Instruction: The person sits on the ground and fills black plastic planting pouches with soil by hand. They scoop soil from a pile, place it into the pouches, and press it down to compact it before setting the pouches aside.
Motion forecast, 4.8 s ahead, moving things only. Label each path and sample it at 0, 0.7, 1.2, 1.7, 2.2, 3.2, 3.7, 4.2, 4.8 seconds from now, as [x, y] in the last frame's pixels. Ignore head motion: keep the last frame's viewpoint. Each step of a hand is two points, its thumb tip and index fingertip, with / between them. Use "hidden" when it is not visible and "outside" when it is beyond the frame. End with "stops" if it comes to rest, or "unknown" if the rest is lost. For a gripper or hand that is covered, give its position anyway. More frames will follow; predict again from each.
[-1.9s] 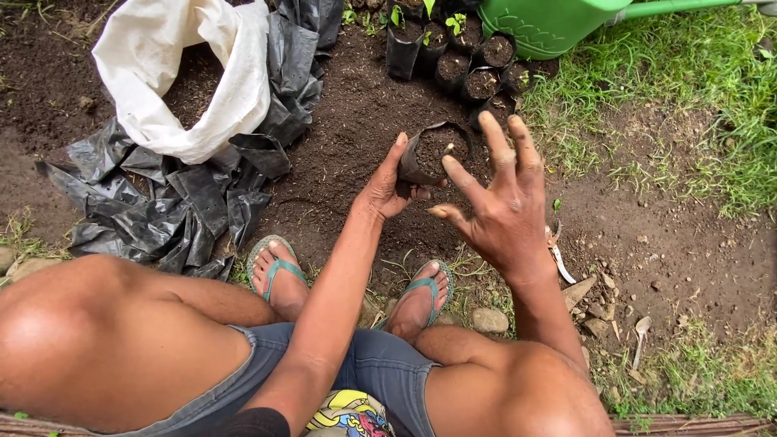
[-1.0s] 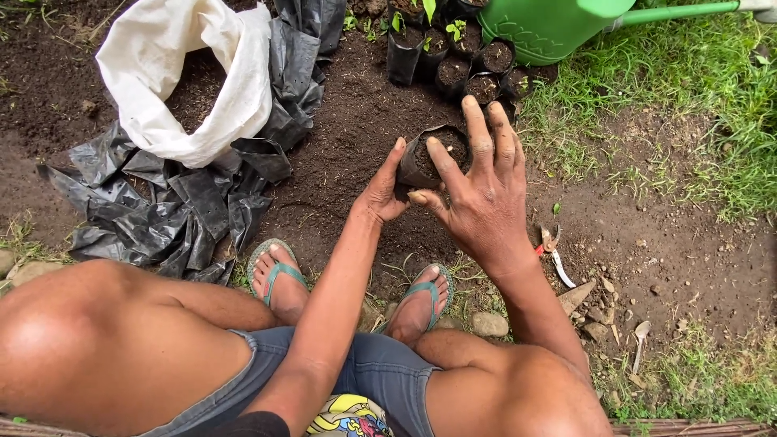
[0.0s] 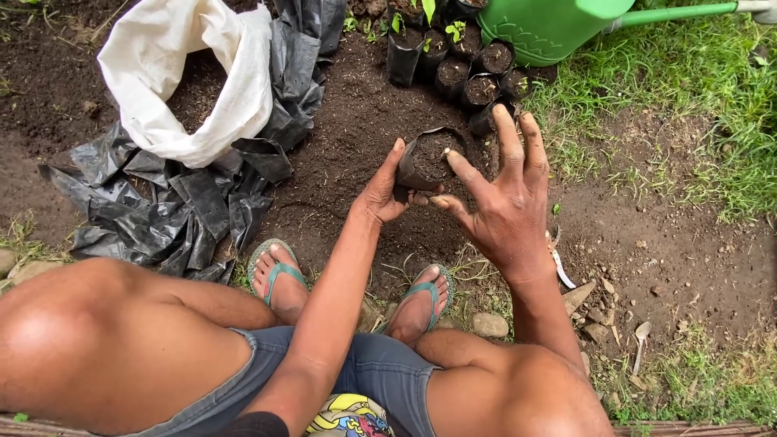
black planting pouch with soil and cutting: [431, 159] [431, 158] [432, 160] [429, 165] [431, 171] [432, 176] [427, 168] [428, 164] [417, 187]
left hand: [401, 144]/[422, 148] [399, 143]/[431, 155] [400, 143]/[422, 163] [402, 144]/[429, 153] [404, 149]/[433, 158] [406, 146]/[434, 161] [397, 142]/[429, 172] [396, 141]/[428, 167] [399, 159]/[418, 171]
right hand: [433, 194]/[450, 154] [412, 200]/[420, 143] [419, 217]/[418, 169] [443, 192]/[443, 144] [461, 180]/[434, 148] [510, 146]/[429, 147] [468, 205]/[442, 152] [438, 209]/[453, 156] [395, 211]/[421, 167]

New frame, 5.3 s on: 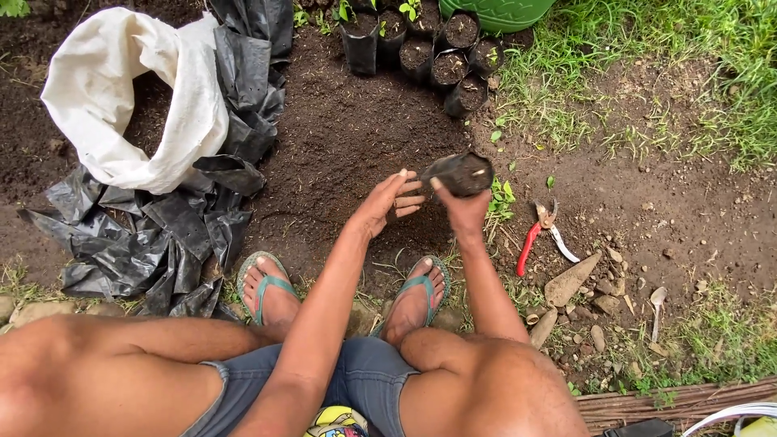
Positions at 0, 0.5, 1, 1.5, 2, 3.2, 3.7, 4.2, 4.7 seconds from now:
black planting pouch with soil and cutting: [461, 175] [505, 114] [496, 115] [493, 118] [462, 120] stops
black plastic planting pouch: hidden hidden hidden hidden hidden [336, 144] [362, 155] [381, 164] [384, 177]
left hand: [405, 171]/[413, 174] [380, 179]/[380, 180] [376, 180]/[376, 180] [379, 184]/[378, 183] [384, 186]/[383, 192] [288, 161]/[313, 155] [332, 154]/[350, 155] [352, 160]/[368, 165] [357, 161]/[372, 165]
right hand: [425, 179]/[462, 162] [470, 120]/[512, 120] [461, 132]/[506, 124] [457, 136]/[504, 121] [492, 157]/[508, 156] [339, 147]/[342, 143] [350, 172]/[362, 160] [353, 182]/[373, 187] [371, 200]/[389, 197]

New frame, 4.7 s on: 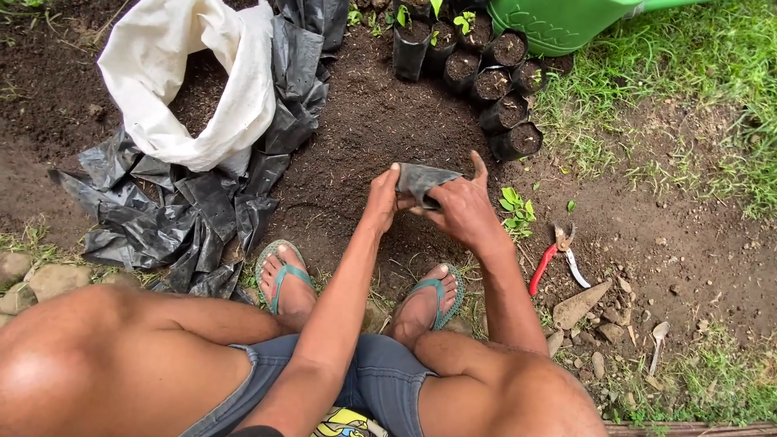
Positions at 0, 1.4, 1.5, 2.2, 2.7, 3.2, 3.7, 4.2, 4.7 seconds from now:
black plastic planting pouch: [425, 182] [349, 139] [339, 137] [383, 152] [416, 160] [420, 161] stops
left hand: [397, 163]/[410, 169] [319, 129]/[340, 134] [314, 128]/[331, 131] [352, 147]/[368, 152] [396, 158]/[406, 165] [400, 157]/[409, 165] stops
right hand: [416, 204]/[432, 203] [407, 139]/[411, 130] [388, 134]/[395, 118] [433, 152]/[427, 160] [506, 112]/[475, 134] [503, 106]/[466, 130] [483, 109]/[464, 105] [474, 113]/[455, 93] [471, 107]/[449, 119]

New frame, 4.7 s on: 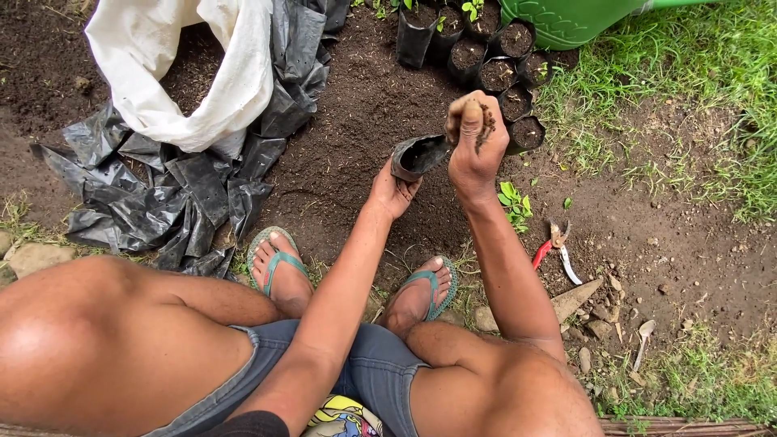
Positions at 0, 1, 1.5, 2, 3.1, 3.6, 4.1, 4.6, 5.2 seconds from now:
black plastic planting pouch: [419, 158] [417, 157] [418, 154] [420, 155] [419, 153] [416, 162] [416, 158] [421, 159] [425, 172]
left hand: [398, 154]/[405, 162] [398, 150]/[406, 159] [394, 151]/[409, 152] [396, 147]/[406, 159] [393, 150]/[410, 152] [394, 145]/[404, 158] [398, 155]/[406, 163] [388, 145]/[405, 141] [402, 152]/[416, 153]
right hand: [473, 102]/[450, 113] [479, 123]/[435, 134] [447, 116]/[457, 83] [488, 121]/[457, 136] [447, 118]/[469, 79] [402, 153]/[409, 120] [435, 135]/[426, 131] [442, 161]/[436, 143] [447, 147]/[447, 151]

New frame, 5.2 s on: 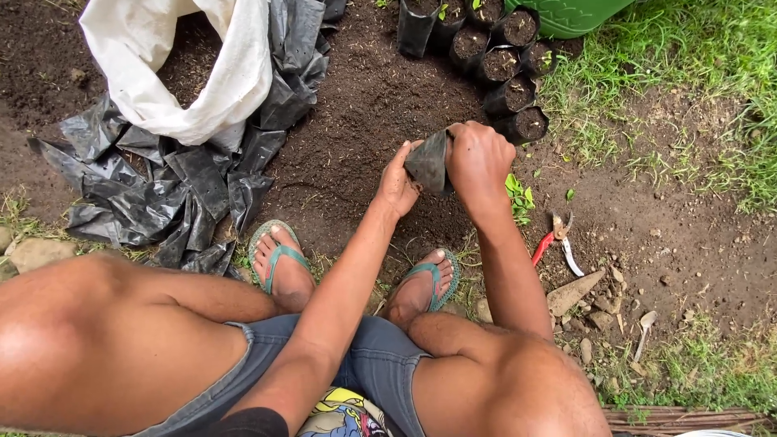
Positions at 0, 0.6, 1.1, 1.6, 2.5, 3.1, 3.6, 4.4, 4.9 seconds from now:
black plastic planting pouch: [430, 163] [393, 153] [376, 153] [401, 148] [414, 144] stops
left hand: [407, 142]/[421, 143] [363, 123]/[387, 129] [343, 124]/[364, 132] [371, 134]/[389, 142] [382, 137]/[405, 138] [385, 133]/[401, 146] [385, 136]/[411, 138] [386, 128]/[407, 138] [384, 132]/[406, 142]
right hand: [454, 137]/[453, 140] [452, 155]/[449, 150] [388, 157]/[390, 134] [456, 122]/[453, 118] [494, 83]/[480, 68] [475, 85]/[465, 78] [474, 79]/[466, 64] [459, 102]/[454, 87] [448, 109]/[449, 125]

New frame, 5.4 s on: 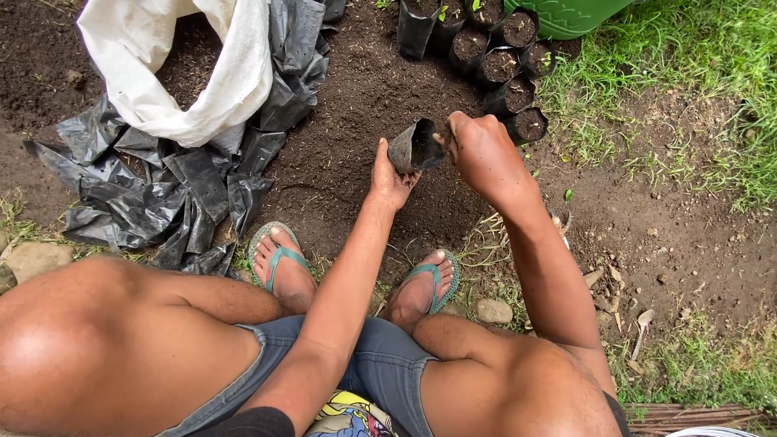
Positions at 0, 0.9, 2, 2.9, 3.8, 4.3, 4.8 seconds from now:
black plastic planting pouch: [415, 147] [414, 149] [416, 162] [373, 124] [425, 145] stops
left hand: [382, 136]/[402, 147] [381, 133]/[402, 145] [382, 136]/[412, 135] [327, 106]/[356, 108] [396, 125]/[410, 140] [388, 132]/[411, 135] [391, 134]/[412, 137]
right hand: [448, 136]/[454, 144] [443, 140]/[442, 152] [445, 151]/[443, 150] [374, 154]/[385, 132] [544, 89]/[497, 104] [505, 80]/[511, 65] [526, 93]/[501, 99]

